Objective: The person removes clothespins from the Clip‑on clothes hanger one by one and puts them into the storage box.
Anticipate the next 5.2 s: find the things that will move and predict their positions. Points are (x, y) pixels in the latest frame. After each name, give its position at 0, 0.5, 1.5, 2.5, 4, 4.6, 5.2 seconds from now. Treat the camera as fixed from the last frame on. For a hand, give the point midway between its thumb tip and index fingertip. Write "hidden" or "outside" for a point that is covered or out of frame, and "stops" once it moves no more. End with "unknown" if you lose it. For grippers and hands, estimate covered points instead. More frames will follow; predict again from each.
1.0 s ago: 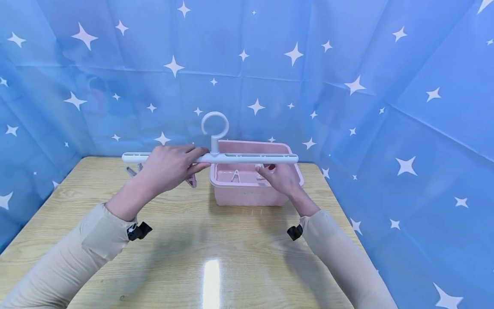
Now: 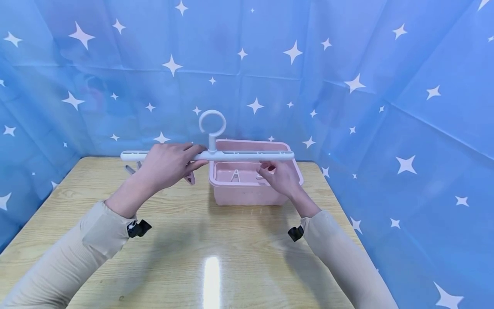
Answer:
right hand: (264, 166) (260, 167) (251, 171) (246, 170) (250, 156) (248, 157) (248, 160)

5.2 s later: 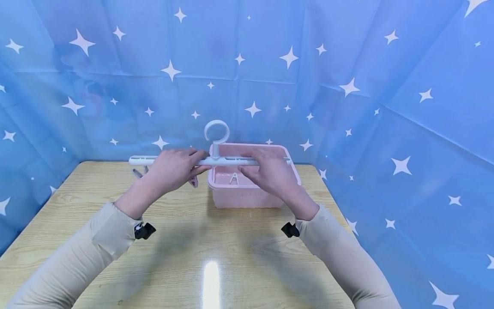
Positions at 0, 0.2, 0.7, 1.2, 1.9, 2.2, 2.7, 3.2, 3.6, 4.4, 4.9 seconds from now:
white clip-on clothes hanger: (215, 160) (215, 160) (217, 162) (223, 158) (228, 155) (229, 155) (230, 154) (231, 152) stops
gray clothespin: (139, 173) (140, 172) hidden hidden hidden (165, 173) (166, 170) (165, 166) (164, 166) (159, 162) (159, 162)
pink clothespin: (194, 181) (196, 180) (198, 180) (200, 175) (203, 171) (204, 170) (205, 169) stops
left hand: (215, 164) (215, 164) (214, 161) (204, 158) (189, 154) (182, 153) (171, 151) (164, 153) (164, 162) stops
right hand: (246, 162) (246, 162) (248, 162) (253, 158) (258, 157) (260, 157) (260, 156) stops

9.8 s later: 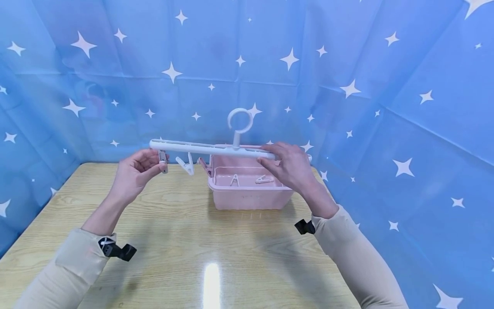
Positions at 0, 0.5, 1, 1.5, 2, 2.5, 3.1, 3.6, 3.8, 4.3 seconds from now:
gray clothespin: (163, 161) (172, 163) (182, 165) (195, 167) (209, 164) (218, 169) (225, 179) hidden hidden hidden
left hand: (169, 160) (178, 161) (188, 160) (199, 166) (216, 170) (225, 170) (232, 171) (226, 166) (221, 165) (203, 159)

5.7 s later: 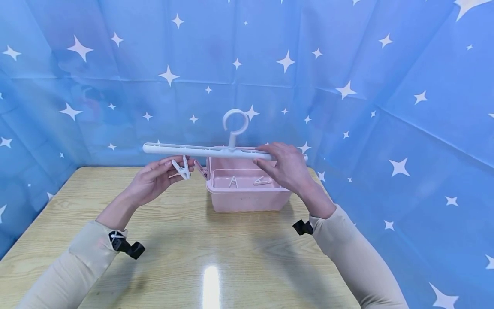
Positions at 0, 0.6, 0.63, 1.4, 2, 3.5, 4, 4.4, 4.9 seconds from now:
white clothespin: (182, 169) (177, 171) (177, 171) (178, 169) (178, 168) (177, 162) (177, 160) (184, 161) (195, 161)
left hand: (184, 162) (183, 163) (183, 164) (185, 163) (187, 161) (184, 161) (182, 159) (188, 160) (198, 160)

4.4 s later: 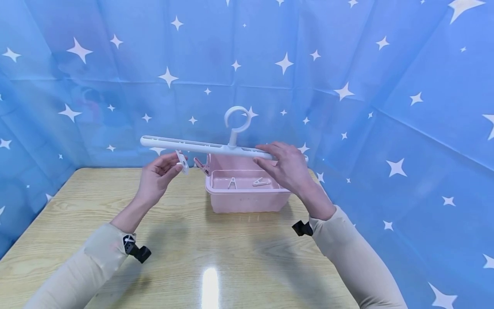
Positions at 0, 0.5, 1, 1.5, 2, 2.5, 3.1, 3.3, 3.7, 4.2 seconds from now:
white clothespin: (183, 161) (194, 162) (202, 162) (208, 162) (216, 164) (222, 164) hidden hidden hidden hidden
left hand: (187, 161) (198, 160) (205, 161) (212, 162) (219, 164) (226, 165) (226, 165) (225, 163) (219, 165) (207, 163)

